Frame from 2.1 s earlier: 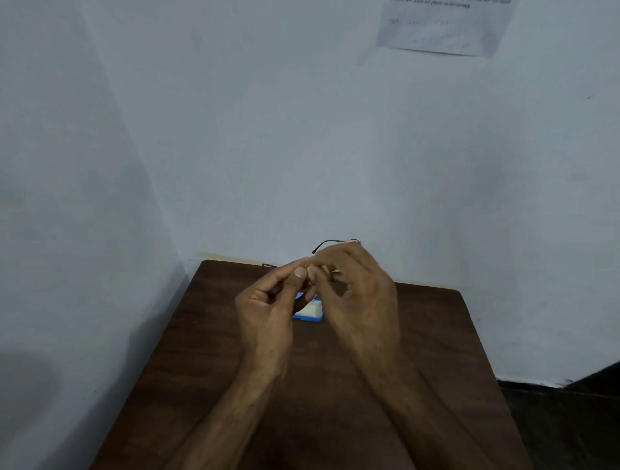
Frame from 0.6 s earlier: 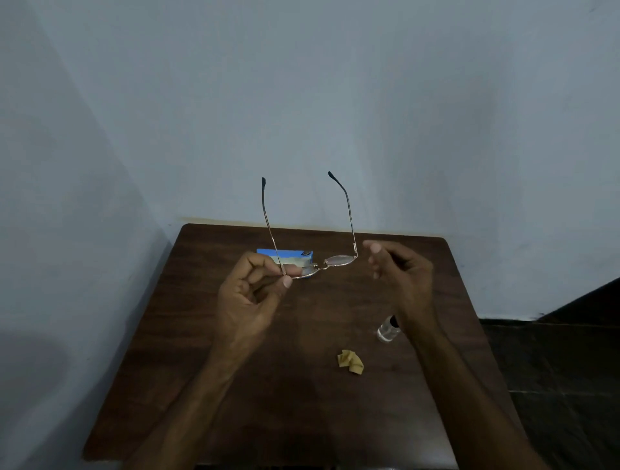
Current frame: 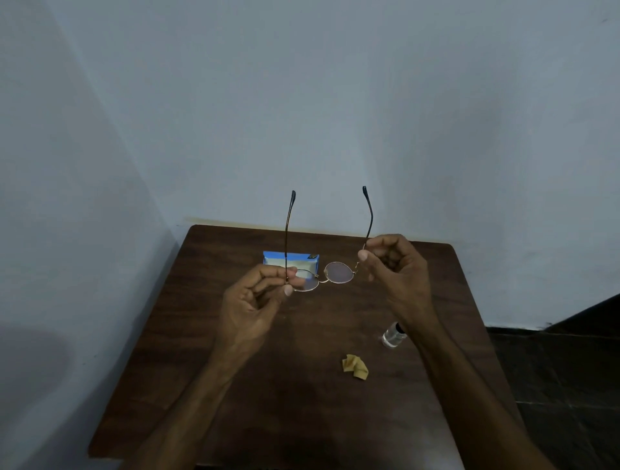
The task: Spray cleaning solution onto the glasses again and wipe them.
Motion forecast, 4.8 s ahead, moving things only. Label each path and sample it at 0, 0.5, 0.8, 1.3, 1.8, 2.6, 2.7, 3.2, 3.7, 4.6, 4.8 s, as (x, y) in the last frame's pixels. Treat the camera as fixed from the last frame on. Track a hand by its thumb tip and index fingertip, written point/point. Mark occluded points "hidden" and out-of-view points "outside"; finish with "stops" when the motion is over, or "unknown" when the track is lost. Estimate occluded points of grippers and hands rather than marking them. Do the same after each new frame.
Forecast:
thin metal-framed eyeglasses: (322, 281) (317, 271) (323, 272) (328, 273) (331, 277) (322, 265) (321, 264) (320, 262) (318, 260) (326, 254) (326, 253)
clear spray bottle with black nozzle: (394, 335) (394, 335) (394, 335) (394, 335) (396, 327) (380, 301) (373, 300) (348, 273) (352, 279) (317, 264) (318, 262)
left hand: (290, 287)/(289, 275) (284, 273)/(279, 263) (291, 273)/(285, 262) (296, 274)/(291, 262) (298, 275)/(293, 265) (288, 261)/(281, 251) (287, 260)/(281, 249) (286, 260)/(277, 249) (285, 258)/(275, 246) (291, 262)/(282, 247) (293, 259)/(285, 246)
right hand: (363, 255)/(369, 250) (361, 261)/(362, 258) (366, 262)/(367, 257) (425, 298)/(424, 276) (386, 334)/(393, 320) (383, 278)/(346, 270) (373, 280)/(352, 260) (347, 277)/(351, 236) (350, 281)/(349, 249) (318, 273)/(314, 242) (318, 280)/(314, 245)

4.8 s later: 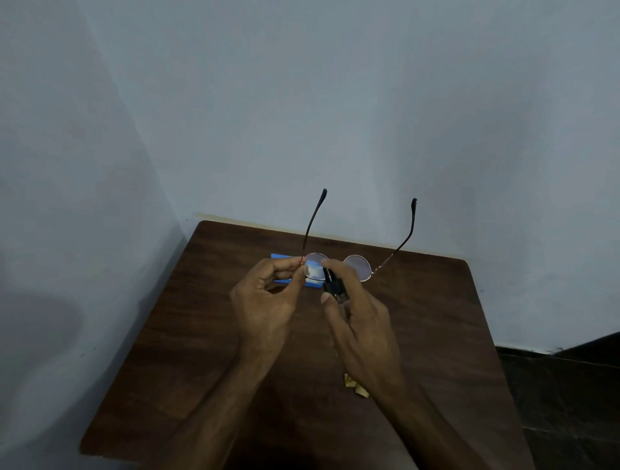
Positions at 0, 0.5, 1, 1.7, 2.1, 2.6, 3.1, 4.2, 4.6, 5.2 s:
thin metal-framed eyeglasses: (340, 268) (340, 272) (344, 284) (348, 293) (341, 294) (351, 295) (348, 293) (348, 293) (346, 295) (343, 299)
yellow wiping cloth: (355, 385) (355, 385) (355, 385) (355, 385) (341, 382) (335, 291) (332, 284) (330, 291) (327, 284) (323, 295)
clear spray bottle with black nozzle: (340, 296) (395, 326) (410, 349) (405, 349) (405, 349) (405, 349) (405, 349) hidden hidden hidden
left hand: (304, 272)/(297, 257) (309, 272)/(302, 260) (313, 284)/(304, 271) (316, 292)/(309, 278) (308, 294)/(301, 279) (319, 295)/(312, 276) (311, 299)/(306, 282) (313, 299)/(307, 284) unknown
right hand: (330, 298)/(328, 260) (388, 314)/(395, 299) (401, 346)/(405, 336) (375, 383)/(380, 385) (341, 379)/(340, 371) (334, 290)/(330, 285) (330, 284)/(328, 282) (333, 291)/(340, 293) (328, 285)/(332, 283) (327, 297)/(323, 284)

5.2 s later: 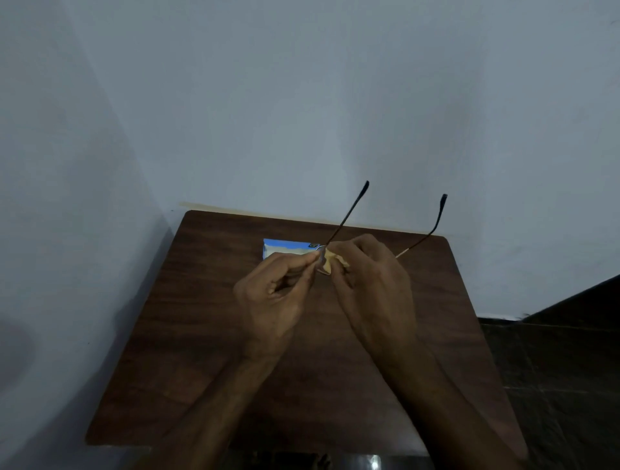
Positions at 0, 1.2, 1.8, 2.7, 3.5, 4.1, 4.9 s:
thin metal-framed eyeglasses: (349, 265) (346, 257) (348, 254) (356, 248) (360, 249) (343, 242) (332, 233)
yellow wiping cloth: (332, 260) (323, 243) (327, 251) (332, 242) (337, 241) (402, 255) (378, 244)
left hand: (309, 264)/(304, 250) (311, 262)/(307, 252) (314, 260)/(309, 248) (320, 249)/(315, 240) (328, 252)/(324, 241) (302, 235)/(297, 224) (301, 231)/(283, 212)
right hand: (333, 264)/(329, 252) (324, 250)/(318, 243) (332, 251)/(327, 244) (333, 247)/(330, 240) (341, 246)/(337, 243) (398, 226)/(401, 238) (376, 212)/(387, 227)

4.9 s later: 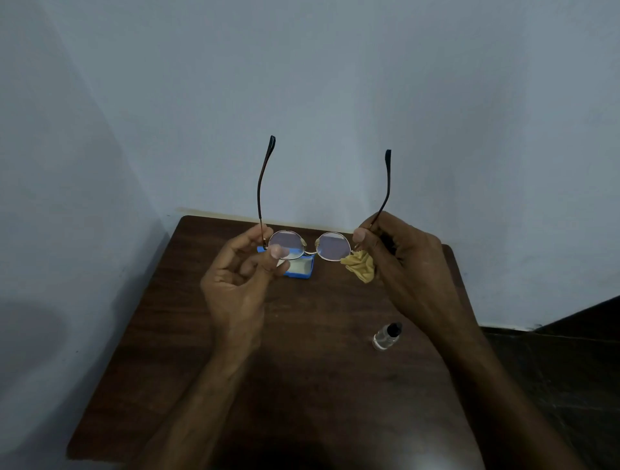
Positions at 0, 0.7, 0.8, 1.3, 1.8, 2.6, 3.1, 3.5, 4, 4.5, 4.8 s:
thin metal-framed eyeglasses: (310, 252) (314, 252) (308, 250) (321, 258) (315, 256) (309, 254) (305, 252) (303, 241) (300, 234) stops
yellow wiping cloth: (359, 266) (356, 265) (353, 262) (335, 249) (326, 251) (321, 246) (324, 247) (312, 234) (318, 226) (312, 224) (310, 216)
left hand: (276, 250)/(260, 228) (314, 259)/(316, 254) (311, 256)/(311, 251) (322, 265)/(322, 258) (317, 264)/(315, 258) (310, 261)/(309, 259) (306, 259)/(306, 255) (302, 247)/(303, 248) (299, 242)/(300, 240) (296, 237)/(295, 232) (297, 244)/(293, 237)
right hand: (359, 230)/(370, 248) (362, 238)/(366, 243) (362, 246)/(374, 239) (338, 255)/(338, 252) (333, 270)/(332, 262) (324, 260)/(325, 230) (323, 251)/(333, 198) (316, 249)/(321, 191) (322, 236)/(328, 174) (319, 233)/(319, 170) (318, 228)/(315, 162)

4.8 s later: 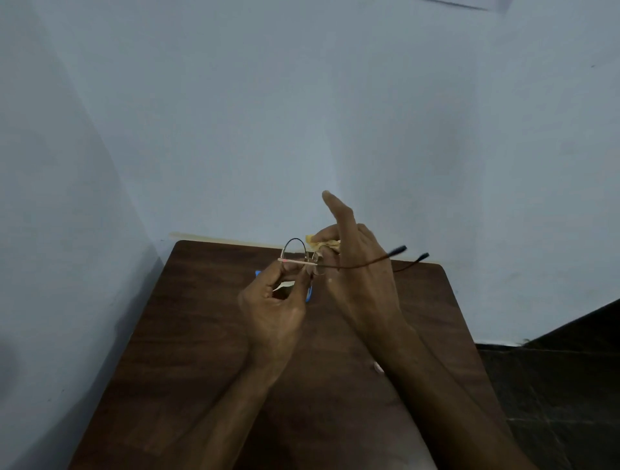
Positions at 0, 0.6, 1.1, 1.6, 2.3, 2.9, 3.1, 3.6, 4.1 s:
thin metal-framed eyeglasses: (311, 259) (315, 267) (313, 258) (301, 257) (313, 269) (329, 271) (334, 273) (335, 280) (337, 282)
yellow wiping cloth: (323, 245) (326, 252) (326, 246) (331, 269) (334, 264) (330, 253) (326, 259) (317, 265) (338, 267)
left hand: (308, 272)/(305, 265) (303, 278)/(295, 272) (312, 268)/(307, 261) (304, 264)/(306, 263) (314, 275)/(310, 271) (329, 284)/(328, 277) (332, 285)/(325, 273) (330, 285)/(328, 281) (338, 293)/(328, 281)
right hand: (330, 256)/(327, 194) (337, 260)/(342, 195) (331, 257)/(347, 194) (330, 280)/(349, 225) (337, 278)/(344, 230) (331, 253)/(352, 209) (327, 264)/(354, 217) (321, 273)/(344, 207) (335, 272)/(370, 208)

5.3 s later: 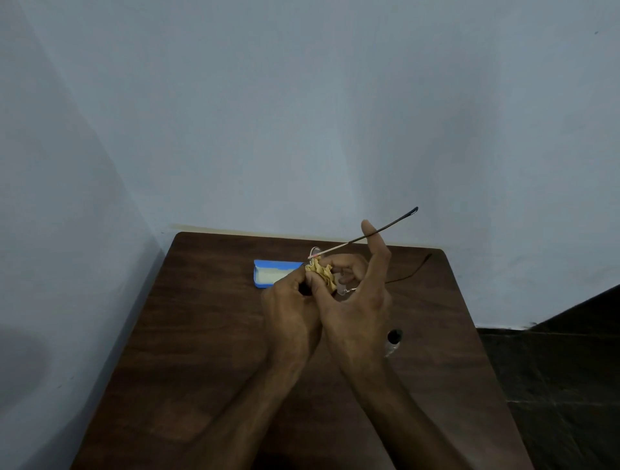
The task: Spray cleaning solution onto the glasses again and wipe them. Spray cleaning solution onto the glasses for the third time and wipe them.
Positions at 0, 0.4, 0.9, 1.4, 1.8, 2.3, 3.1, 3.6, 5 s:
thin metal-framed eyeglasses: (330, 275) (333, 272) (334, 275) (332, 279) (330, 282) (326, 285) (291, 285) (294, 293) (259, 232)
yellow wiping cloth: (322, 274) (332, 265) (319, 260) (335, 276) (332, 279) (326, 285) (343, 354) (354, 375) (373, 380)
clear spray bottle with black nozzle: (391, 343) (391, 343) (391, 343) (391, 343) (391, 343) (391, 343) (391, 343) (391, 343) (367, 272)
left hand: (324, 284)/(321, 278) (329, 281)/(328, 282) (331, 292)/(334, 288) (330, 291)/(332, 297) (328, 303)/(333, 302) (328, 307)/(332, 293) (293, 292)/(293, 288) (296, 299)/(297, 296) (261, 237)/(267, 236)
right hand: (310, 277)/(367, 221) (330, 269)/(371, 214) (320, 269)/(353, 208) (326, 276)/(353, 218) (324, 277)/(349, 214) (319, 285)/(336, 221) (347, 353)/(345, 349) (360, 368)/(361, 372) (344, 258)/(341, 251)

